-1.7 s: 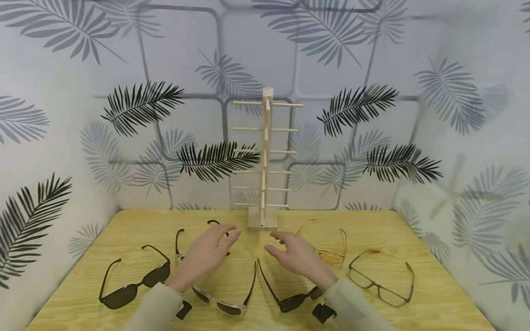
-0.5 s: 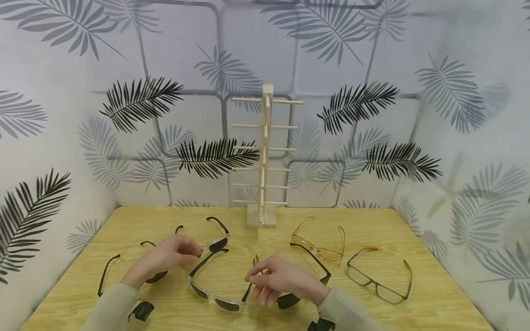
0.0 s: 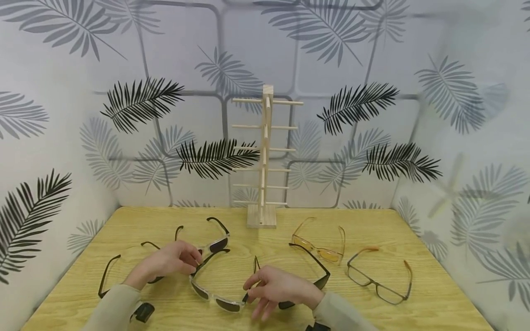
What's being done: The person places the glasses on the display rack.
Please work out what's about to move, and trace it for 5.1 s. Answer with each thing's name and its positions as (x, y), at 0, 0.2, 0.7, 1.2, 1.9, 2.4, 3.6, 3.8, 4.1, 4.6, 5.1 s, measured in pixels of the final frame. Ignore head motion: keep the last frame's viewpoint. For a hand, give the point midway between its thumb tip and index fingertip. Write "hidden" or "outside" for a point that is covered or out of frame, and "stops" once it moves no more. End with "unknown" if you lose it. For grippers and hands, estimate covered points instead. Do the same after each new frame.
clear-framed sunglasses with black arms: (212, 296) (212, 296) (217, 291) (231, 279) (246, 259) (251, 250) (259, 232) (260, 228) (260, 222) stops
left hand: (206, 259) (207, 260) (208, 256) (215, 250) (228, 232) (231, 226) (237, 215) (238, 212) (239, 207) stops
right hand: (248, 281) (249, 281) (252, 275) (262, 259) (274, 241) (279, 231) (286, 215) (285, 212) (285, 208) stops

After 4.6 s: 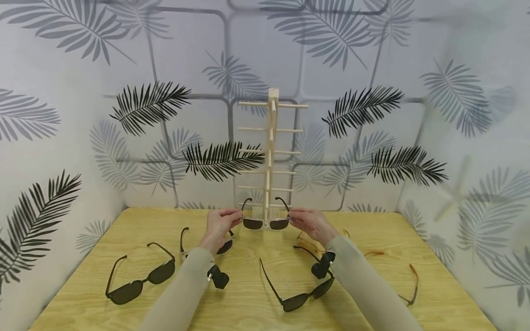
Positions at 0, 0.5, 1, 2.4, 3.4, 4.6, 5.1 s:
left hand: (244, 207) (245, 207) (244, 207) (245, 208) (244, 207) (266, 248) (270, 263)
right hand: (290, 208) (291, 208) (290, 208) (290, 209) (296, 210) (315, 242) (322, 255)

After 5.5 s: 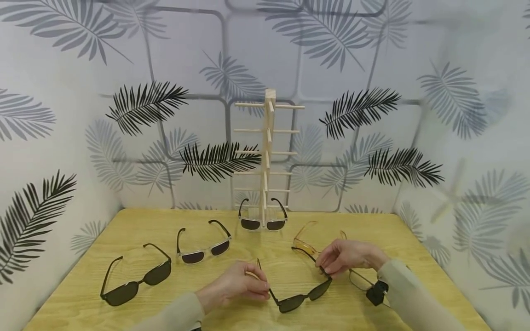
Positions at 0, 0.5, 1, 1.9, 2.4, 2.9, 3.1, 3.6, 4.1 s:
black sunglasses: (306, 296) (300, 293) (293, 285) (285, 274) (277, 259) (271, 245) (270, 240) (266, 228) (266, 221)
left hand: (269, 274) (268, 275) (261, 267) (255, 259) (249, 244) (245, 229) (244, 223) (240, 212) (241, 205)
right hand: (319, 261) (315, 260) (310, 254) (307, 243) (301, 231) (296, 222) (296, 218) (294, 209) (293, 204)

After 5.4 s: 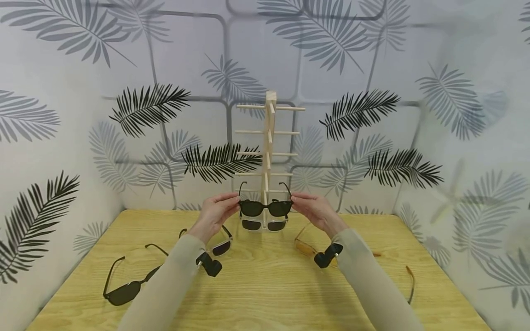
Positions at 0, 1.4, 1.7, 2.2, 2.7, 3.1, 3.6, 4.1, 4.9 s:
left hand: (242, 193) (242, 195) (240, 202) (231, 218) (215, 227) (203, 230) (190, 231) stops
right hand: (292, 194) (294, 196) (292, 200) (275, 217) (257, 232) (249, 234) (241, 233) (237, 232) (235, 233)

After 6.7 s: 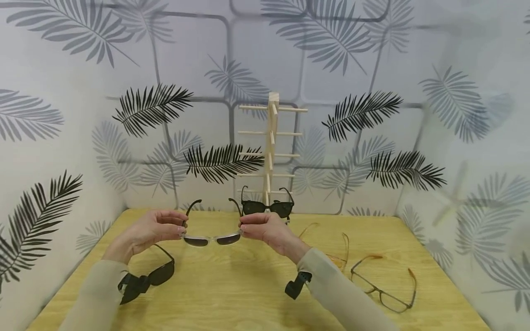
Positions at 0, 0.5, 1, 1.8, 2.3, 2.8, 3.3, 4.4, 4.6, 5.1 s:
clear-framed sunglasses with black arms: (212, 238) (222, 228) (233, 221) (250, 215) (261, 205) (267, 198) (268, 193) stops
left hand: (194, 219) (202, 211) (211, 201) (226, 194) (237, 187) (242, 183) (245, 179) stops
right hand: (245, 218) (255, 210) (265, 204) (280, 197) (289, 190) (293, 183) (295, 178) stops

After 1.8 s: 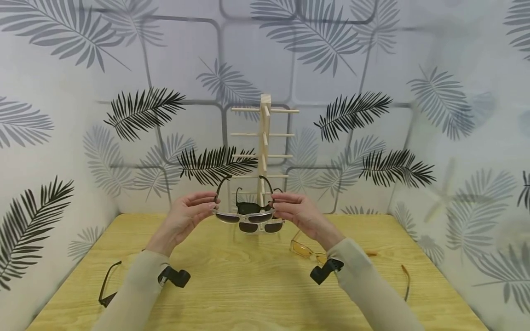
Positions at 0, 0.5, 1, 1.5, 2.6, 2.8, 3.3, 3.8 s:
clear-framed sunglasses with black arms: (244, 216) (255, 206) (261, 199) (262, 194) stops
left hand: (220, 196) (231, 189) (236, 184) (239, 181) (240, 178) (240, 178) (239, 178) (233, 180)
right hand: (274, 198) (283, 190) (287, 184) (289, 179) (287, 178) (287, 179) (288, 178) (293, 181)

